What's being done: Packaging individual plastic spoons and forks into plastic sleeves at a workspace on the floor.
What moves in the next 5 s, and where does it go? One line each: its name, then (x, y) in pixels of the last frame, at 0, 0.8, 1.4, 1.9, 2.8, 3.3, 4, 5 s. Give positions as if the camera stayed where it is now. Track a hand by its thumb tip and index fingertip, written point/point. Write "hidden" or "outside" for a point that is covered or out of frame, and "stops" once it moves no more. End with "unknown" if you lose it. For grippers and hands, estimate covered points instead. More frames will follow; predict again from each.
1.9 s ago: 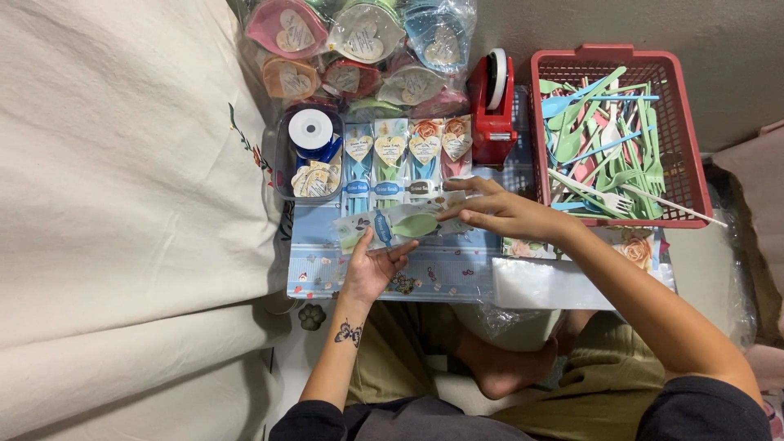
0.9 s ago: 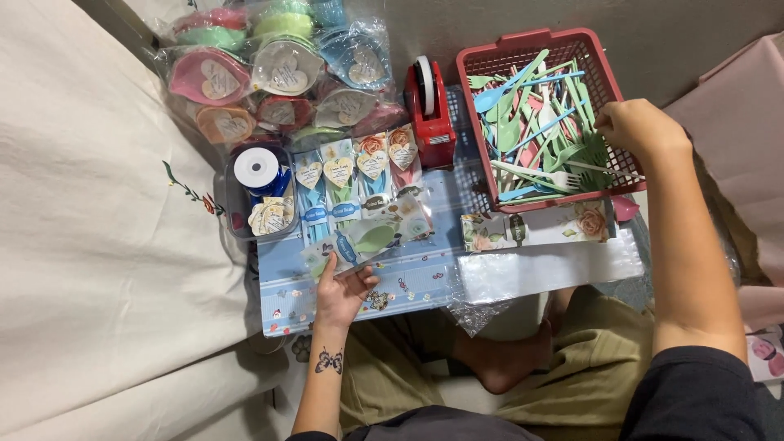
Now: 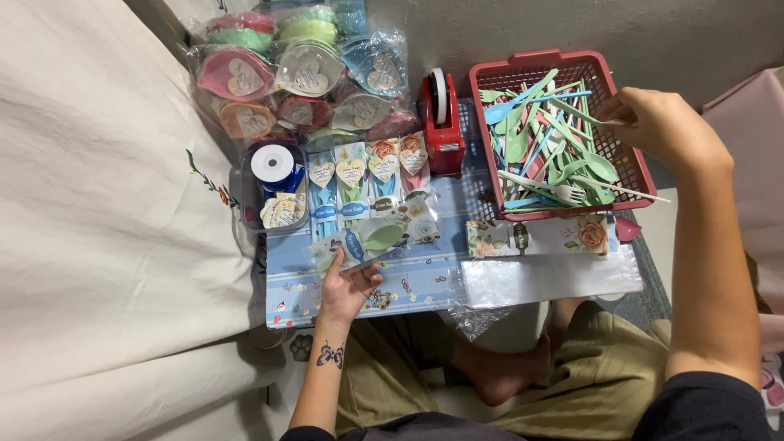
green plastic fork: (588, 118) (498, 179) (439, 205) (400, 222) (386, 239) (376, 239) (368, 240) (361, 253)
left hand: (340, 248)/(364, 253) (337, 249)/(365, 251) (339, 251)/(347, 270) (344, 252)/(362, 261) (339, 250)/(363, 261) (328, 245)/(368, 254) (332, 249)/(359, 265) (333, 247)/(359, 256)
right hand: (607, 129)/(608, 120) (533, 167)/(536, 160) (473, 212)/(456, 178) (444, 205)/(444, 186) (436, 223)/(436, 219) (433, 223)/(427, 203) (423, 232)/(412, 213) (399, 242)/(400, 231)

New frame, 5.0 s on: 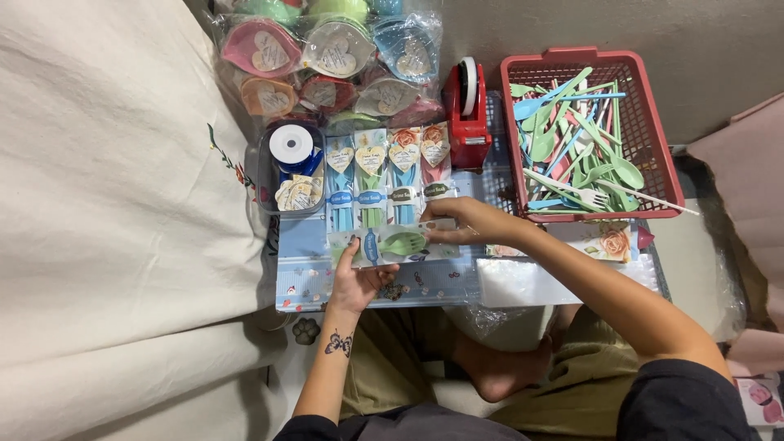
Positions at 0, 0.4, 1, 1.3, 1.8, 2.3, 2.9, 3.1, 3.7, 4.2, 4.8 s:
pair of green chopsticks: hidden hidden hidden (619, 123) (611, 136) (618, 127) (647, 130) (672, 122) (583, 135) (593, 130) (577, 135)
right hand: (423, 237)/(424, 225) (520, 127)/(514, 124) (647, 139)/(631, 134) (633, 152)/(626, 143) (622, 157)/(631, 149) (625, 153)/(649, 156) (675, 144)/(698, 147) (699, 139)/(699, 155) (604, 141)/(614, 148) (604, 130)/(609, 120) (596, 129)/(604, 119)

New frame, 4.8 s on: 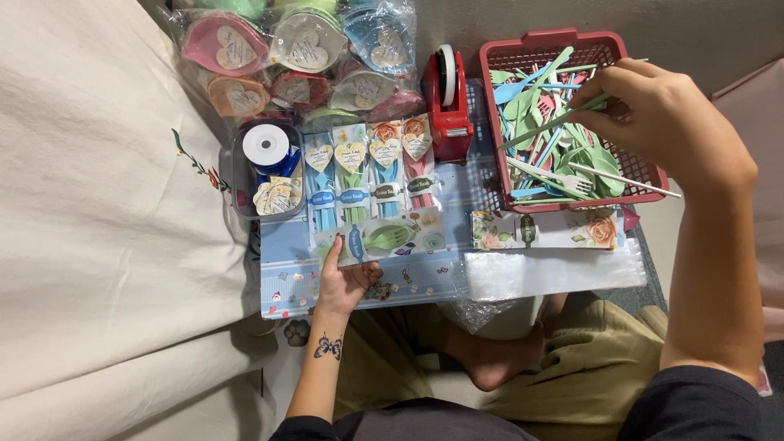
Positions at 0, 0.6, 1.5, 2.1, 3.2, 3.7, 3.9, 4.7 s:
clear plastic sleeve with floral card: (381, 238) (381, 238) (381, 238) (360, 224) (379, 231) (374, 227) (370, 227) (376, 232)
green plastic spoon: (368, 243) (368, 242) (369, 243) (343, 235) (366, 238) (367, 238) (363, 238) (368, 242)
green plastic fork: (371, 241) (371, 241) (373, 241) (345, 233) (369, 237) (370, 236) (365, 236) (372, 241)
pair of green chopsticks: (555, 123) (554, 130) (549, 127) (546, 154) (413, 205) (392, 214) (379, 216) (374, 228)
left hand: (340, 237)/(368, 241) (340, 237)/(367, 237) (340, 237)/(365, 233) (309, 241)/(346, 230) (337, 241)/(351, 251) (338, 241)/(360, 253) (335, 240)/(359, 251) (338, 241)/(371, 254)
right hand: (574, 116)/(582, 105) (571, 123)/(581, 90) (571, 115)/(576, 95) (623, 132)/(617, 115) (483, 188)/(474, 178) (454, 189)/(448, 184) (448, 194)/(432, 191) (435, 209)/(445, 187)

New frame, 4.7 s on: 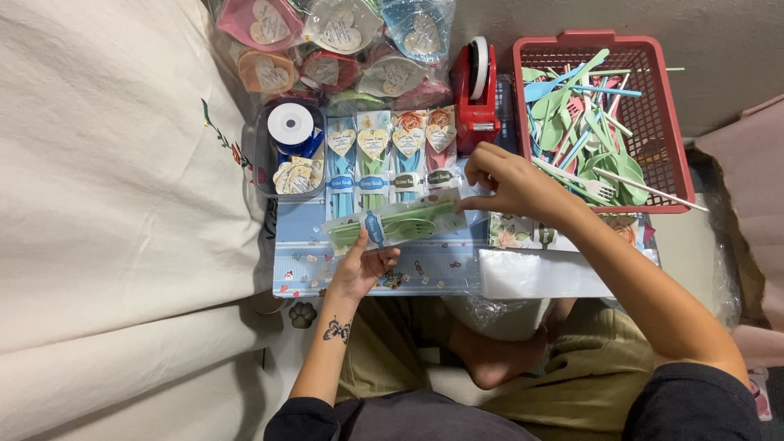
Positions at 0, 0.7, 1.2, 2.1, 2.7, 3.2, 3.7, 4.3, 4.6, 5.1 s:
clear plastic sleeve with floral card: (394, 222) (368, 245) (323, 333) (317, 352) (352, 304) (410, 207) (413, 198) (405, 196) (412, 204) (411, 209)
green plastic spoon: (386, 232) (340, 301) (309, 348) (302, 368) hidden hidden hidden hidden hidden hidden
green plastic fork: (390, 230) (358, 253) (313, 346) (306, 366) (343, 311) (401, 212) (403, 202) (395, 199) (404, 209) (403, 212)
pair of green chopsticks: (397, 217) (362, 242) (309, 333) (301, 353) (340, 300) (400, 201) (402, 191) (395, 188) (404, 197) (403, 201)
heart-shaped paper tag: hidden hidden hidden (287, 169) (373, 174) (545, 224) (513, 223) (506, 221) (495, 234) (473, 240)
left hand: (356, 228)/(388, 244) (336, 242)/(356, 255) (284, 353)/(301, 350) (278, 378)/(289, 373) (316, 312)/(340, 302) (386, 216)/(386, 229) (383, 203)/(386, 216) (375, 201)/(377, 215) (383, 209)/(390, 222) (392, 215)/(408, 226)
right hand: (461, 203)/(473, 182) (429, 212)/(425, 211) (307, 161)/(306, 163) (290, 161)/(291, 162) (383, 176)/(368, 149) (547, 230)/(537, 210) (530, 228)/(523, 212) (523, 225)/(516, 220) (516, 239)/(510, 230) (494, 248)/(488, 240)

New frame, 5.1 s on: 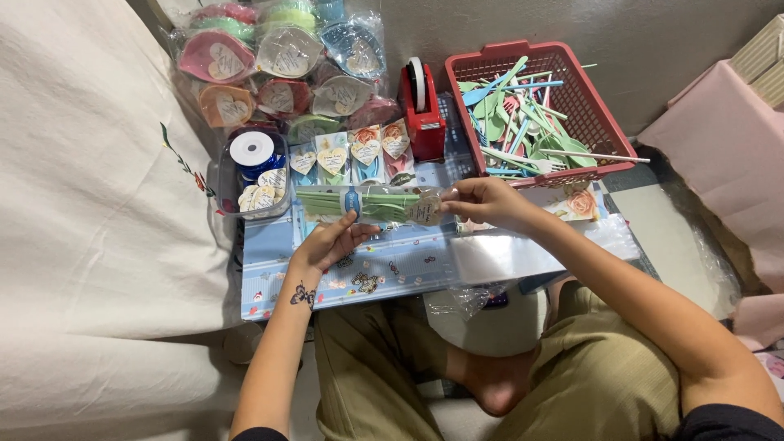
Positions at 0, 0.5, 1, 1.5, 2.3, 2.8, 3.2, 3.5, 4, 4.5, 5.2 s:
clear plastic sleeve with floral card: (369, 203) (365, 201) (368, 207) (365, 268) (374, 362) (384, 336) (403, 327) (412, 321) (417, 323) (420, 316) (416, 355)
green plastic fork: (361, 208) (358, 203) (361, 207) (360, 273) (371, 371) (383, 352) hidden hidden hidden hidden hidden
pair of green chopsticks: (359, 197) (355, 192) (358, 197) (356, 262) hidden hidden hidden hidden hidden hidden hidden
heart-shaped paper tag: (425, 208) (407, 204) (398, 215) (404, 260) (376, 345) (376, 324) (400, 320) (414, 315) (418, 322) hidden hidden
left hand: (351, 213)/(368, 222) (345, 207)/(352, 221) (353, 208)/(367, 222) (242, 266)/(276, 226) (399, 340)/(393, 306) (398, 321)/(386, 280) (414, 308)/(404, 272) (403, 295)/(409, 275) (386, 296)/(402, 292) (398, 305)/(404, 303) (382, 366)/(400, 365)
right hand: (446, 211)/(440, 206) (464, 178)/(426, 196) (453, 205)/(417, 205) (456, 223)/(425, 239) (421, 306)/(396, 302) (429, 300)/(412, 253) (424, 287)/(427, 284) (427, 287)/(430, 288) (434, 295)/(435, 297) (436, 301)/(437, 298) (442, 349)/(445, 352)

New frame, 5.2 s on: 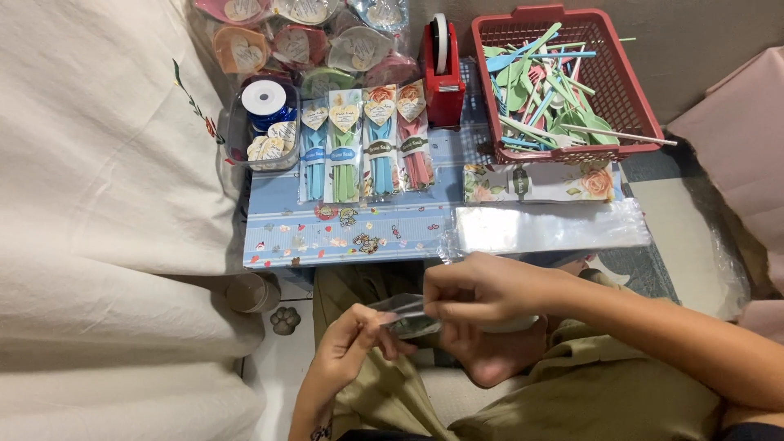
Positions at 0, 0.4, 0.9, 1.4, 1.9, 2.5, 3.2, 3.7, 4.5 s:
clear plastic sleeve with floral card: (409, 317) (389, 304) (407, 197) (411, 187) stops
left hand: (375, 325)/(393, 327) (381, 396)/(389, 384) (384, 248)/(391, 254) (390, 234)/(386, 241) (387, 225)/(374, 210) (382, 225)/(371, 204) stops
right hand: (435, 313)/(438, 317) (451, 373)/(453, 373) (428, 252)/(431, 251) (418, 244)/(422, 244) (430, 247)/(434, 250) (447, 100)/(449, 68) (443, 97)/(433, 61) (448, 61)/(453, 65) (445, 94)/(446, 92)

